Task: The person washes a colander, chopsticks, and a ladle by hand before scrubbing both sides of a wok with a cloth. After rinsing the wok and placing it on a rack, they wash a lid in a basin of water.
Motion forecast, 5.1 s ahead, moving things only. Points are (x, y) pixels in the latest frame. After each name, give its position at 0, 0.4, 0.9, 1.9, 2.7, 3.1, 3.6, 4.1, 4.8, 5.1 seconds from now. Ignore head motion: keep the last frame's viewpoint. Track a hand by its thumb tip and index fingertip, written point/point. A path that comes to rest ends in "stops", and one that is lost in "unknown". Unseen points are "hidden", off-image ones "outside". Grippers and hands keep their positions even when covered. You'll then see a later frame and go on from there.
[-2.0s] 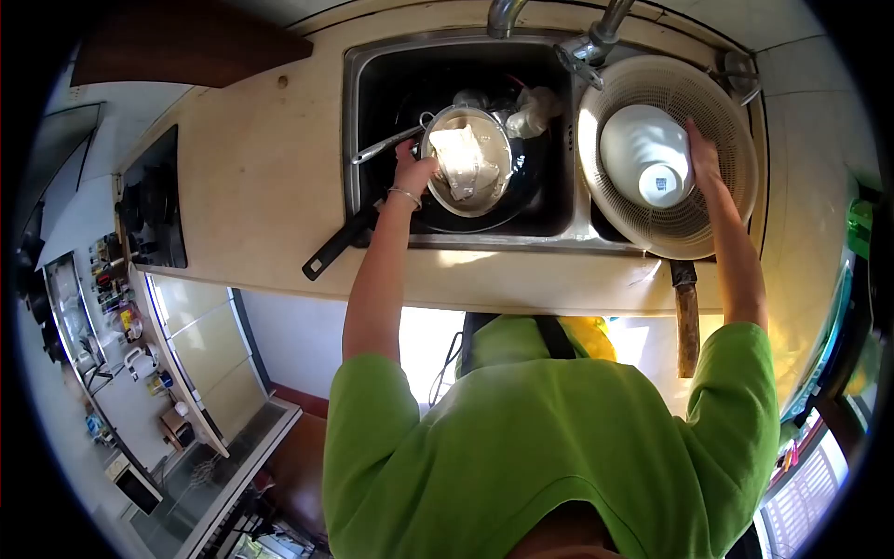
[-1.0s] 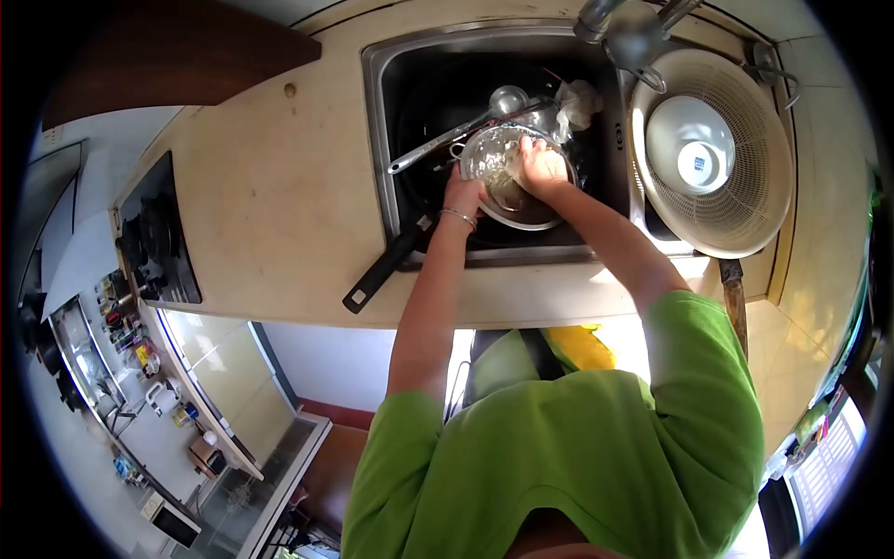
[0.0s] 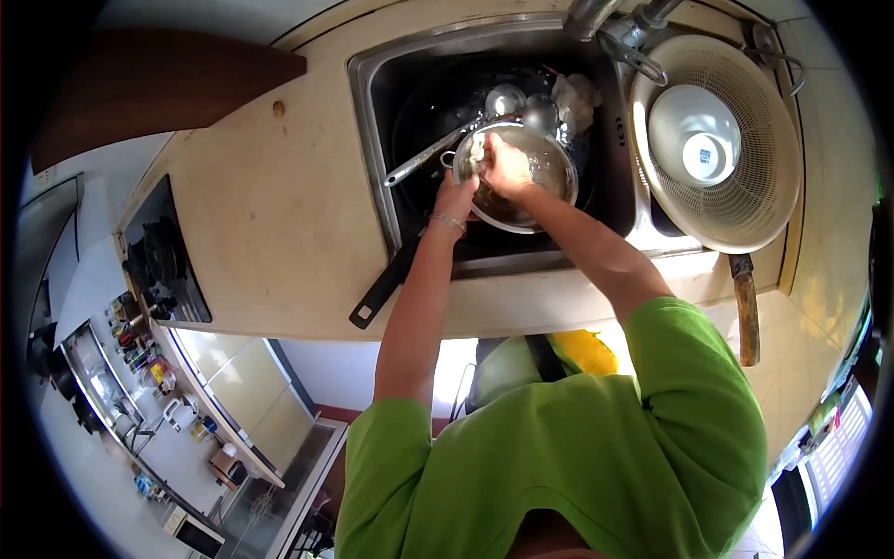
steel colander: (517, 177) (519, 184) (501, 196) (491, 106) (458, 156) (493, 173) (532, 135) (537, 156) (520, 167) (530, 100)
white dishcloth: (479, 155) (491, 213) (576, 158) (477, 210) (514, 247) (555, 175) (576, 227) stops
left hand: (477, 179)/(468, 164) (472, 148)/(465, 159) (484, 166)/(464, 175) (439, 139)/(466, 139) (410, 171)/(433, 159) (454, 191)/(465, 200) (536, 196)/(530, 194) (534, 217)/(546, 207) (505, 152)/(503, 157) (506, 56)/(503, 55)
right hand: (482, 161)/(487, 148) (504, 235)/(494, 208) (551, 132)/(545, 134) (482, 165)/(465, 133) (505, 176)/(502, 155) (542, 126)/(545, 120) (603, 127)/(580, 136) (592, 155)/(601, 147) (591, 117)/(594, 136) (641, 69)/(645, 65)

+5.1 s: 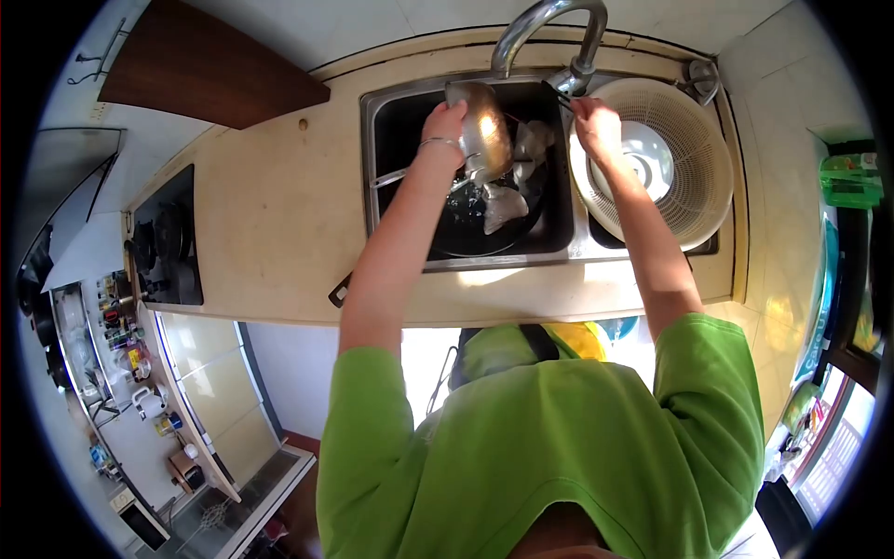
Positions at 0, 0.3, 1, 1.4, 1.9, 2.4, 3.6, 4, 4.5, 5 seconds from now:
steel colander: (482, 130) (526, 123) (503, 128) (448, 108) (501, 116) (485, 174) (457, 207) hidden hidden hidden
left hand: (466, 98)/(466, 98) (502, 77)/(492, 83) (469, 70)/(474, 76) (408, 129)/(390, 114) (472, 145)/(454, 118) (438, 179)/(443, 168) (459, 186)/(439, 167) (546, 207)/(536, 188) (506, 202)/(502, 200) unknown
right hand: (570, 105)/(576, 103) (547, 108)/(556, 113) (534, 140)/(542, 102) (505, 102)/(508, 111) (563, 115)/(550, 98) (525, 176)/(540, 173) (531, 205)/(488, 181) unknown

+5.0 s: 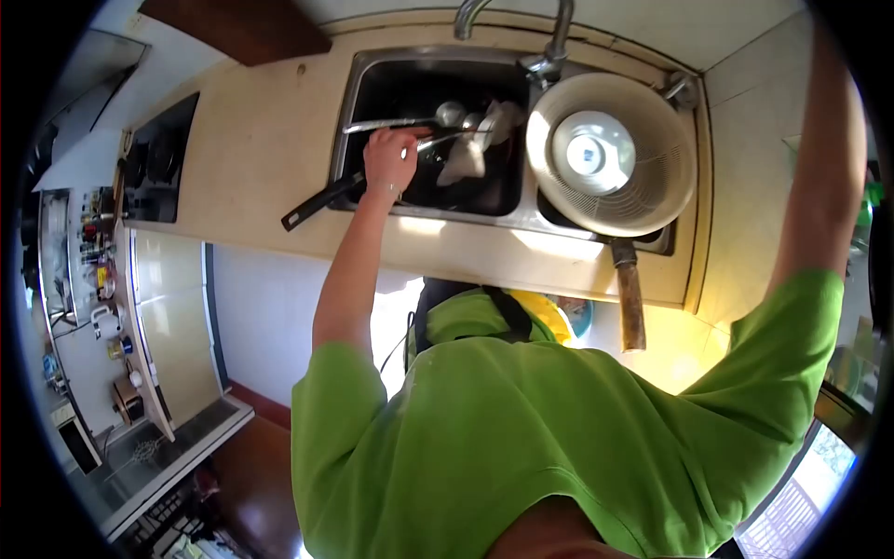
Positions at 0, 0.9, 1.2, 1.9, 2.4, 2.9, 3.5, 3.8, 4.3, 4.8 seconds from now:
white dishcloth: (462, 159) (456, 147) (440, 166) (438, 162) (442, 157) (427, 131) (453, 136) (440, 151) (443, 169) (443, 169)
bunch of dark chopsticks: hidden (446, 135) (437, 130) (414, 150) (412, 152) (415, 163) (368, 198) (415, 139) (425, 147) (393, 158)
steel slotted spoon: (444, 138) (444, 138) (444, 138) (444, 138) (444, 138) (444, 138) (444, 138) (444, 138) (447, 143) (407, 149)

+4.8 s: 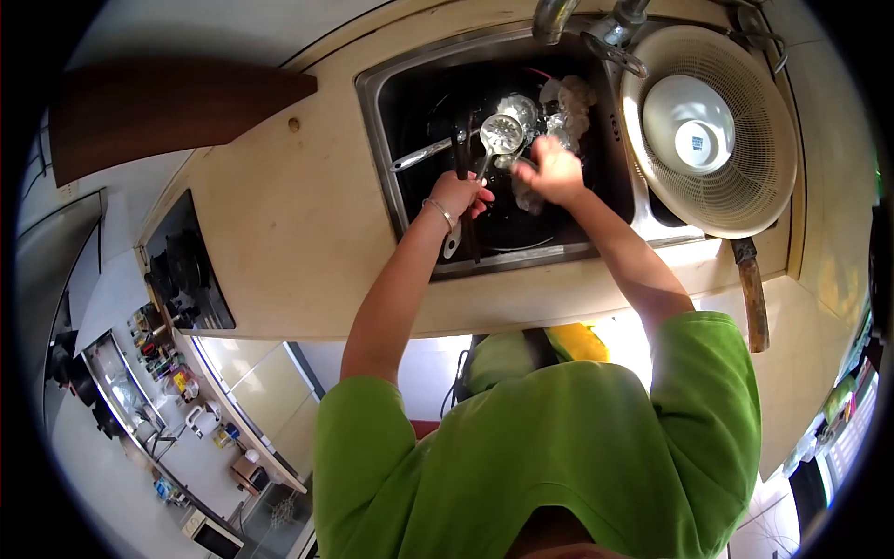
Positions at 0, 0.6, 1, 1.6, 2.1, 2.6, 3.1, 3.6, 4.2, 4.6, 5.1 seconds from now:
white dishcloth: (527, 190) (536, 159) (505, 169) (518, 182) (513, 166) (524, 163) stops
bunch of dark chopsticks: (465, 193) (492, 200) (462, 204) (456, 228) (391, 203) (412, 113) (425, 145) (498, 202) (471, 210) (491, 189) (499, 124)
steel ladle: (450, 143) (450, 143) (450, 143) (450, 143) (450, 143) (468, 145) (493, 170) (501, 174) (483, 191) (526, 146) (519, 152)
steel slotted spoon: (479, 179) (502, 208) (469, 197) (491, 214) (399, 196) (403, 142) (432, 162) (479, 197) (442, 228) (451, 196) (506, 166)
left hand: (482, 186)/(485, 183) (508, 204)/(501, 196) (471, 189)/(476, 193) (472, 221)/(475, 227) (428, 192)/(425, 213) (434, 132)/(430, 152) (452, 143)/(446, 161) (499, 177)/(509, 184) (484, 191)/(490, 199) (493, 159)/(506, 171) (540, 124)/(546, 122)
right hand: (521, 165)/(541, 147) (503, 156)/(499, 146) (521, 162)/(518, 155) (504, 145)/(503, 136) (511, 126)/(508, 100) (513, 119)/(524, 104) (503, 92)/(515, 92) (501, 99)/(508, 100) (493, 125)/(495, 115) (515, 102)/(514, 112) (531, 108)/(539, 101)

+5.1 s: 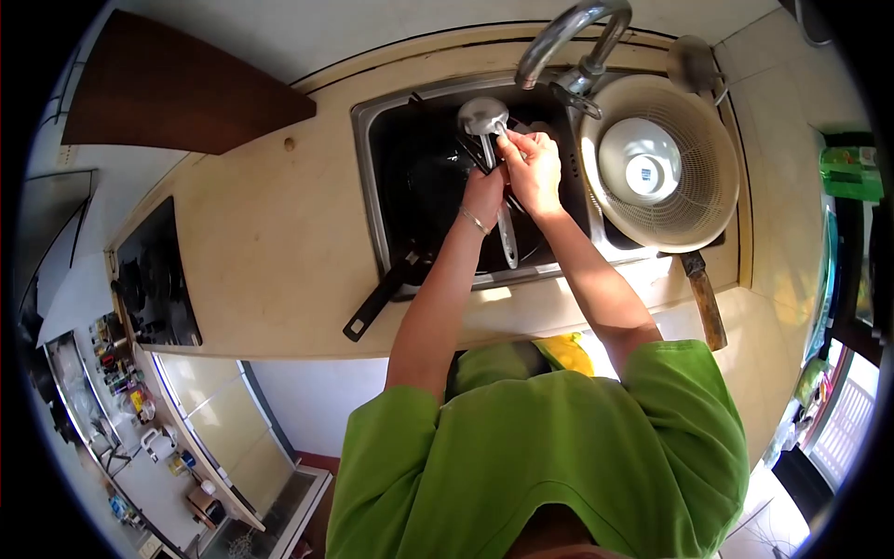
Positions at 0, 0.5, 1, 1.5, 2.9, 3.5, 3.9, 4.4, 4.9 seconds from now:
bunch of dark chopsticks: (475, 157) (505, 127) (506, 135) (478, 158) (495, 212) (507, 132) (476, 111) (431, 137) (427, 148)
steel ladle: (494, 175) (527, 142) (516, 185) (486, 165) (515, 184) (522, 142) (498, 127) (468, 127) (470, 120)
steel slotted spoon: (490, 175) (515, 141) (509, 184) (483, 164) (513, 185) (517, 143) (493, 130) (462, 127) (463, 121)
left hand: (510, 158)/(515, 157) (530, 120)/(534, 122) (526, 129)/(522, 123) (493, 149)/(499, 154) (514, 155)/(532, 159) (525, 124)/(533, 119) (495, 105)/(505, 101) (436, 113)/(448, 107) (441, 132)/(447, 123)
right hand: (504, 143)/(511, 138) (582, 113)/(585, 109) (506, 102)/(502, 78) (519, 97)/(497, 78) (516, 101)/(515, 56) (571, 89)/(543, 81) (523, 134)/(518, 114) (477, 149)/(481, 159) (496, 153)/(491, 124)

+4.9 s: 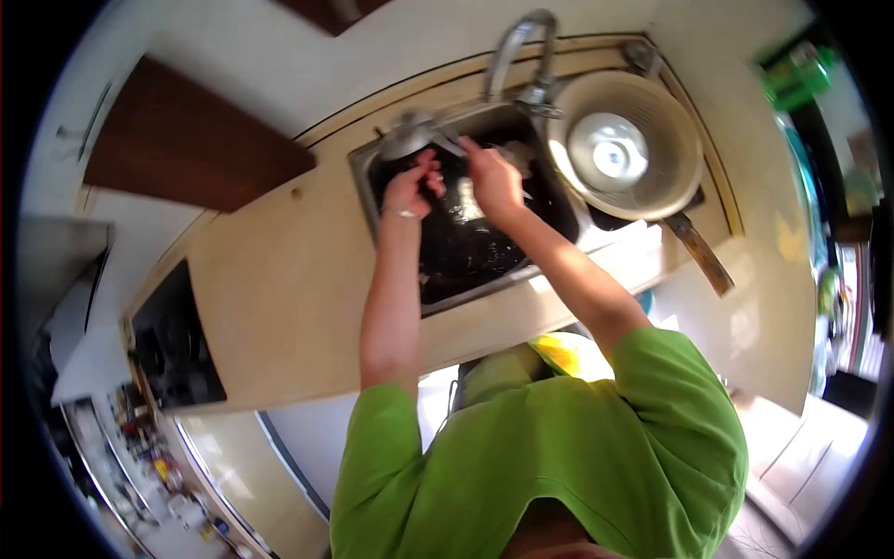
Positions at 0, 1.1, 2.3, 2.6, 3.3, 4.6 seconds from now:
bunch of dark chopsticks: (416, 179) (511, 219) (643, 152) stops
steel ladle: (447, 143) (637, 167) (642, 187) stops
steel slotted spoon: (441, 145) (634, 166) (614, 199) stops
left hand: (426, 159)/(429, 151) (531, 182)/(532, 183) (459, 229)/(449, 223) (413, 277)/(399, 270) (437, 262)/(440, 276) (404, 289)/(406, 288)
right hand: (475, 165)/(465, 141) (646, 154)/(651, 160) (605, 178)/(603, 164) (514, 178)/(506, 166) (498, 207)/(489, 198) (529, 181)/(532, 181)

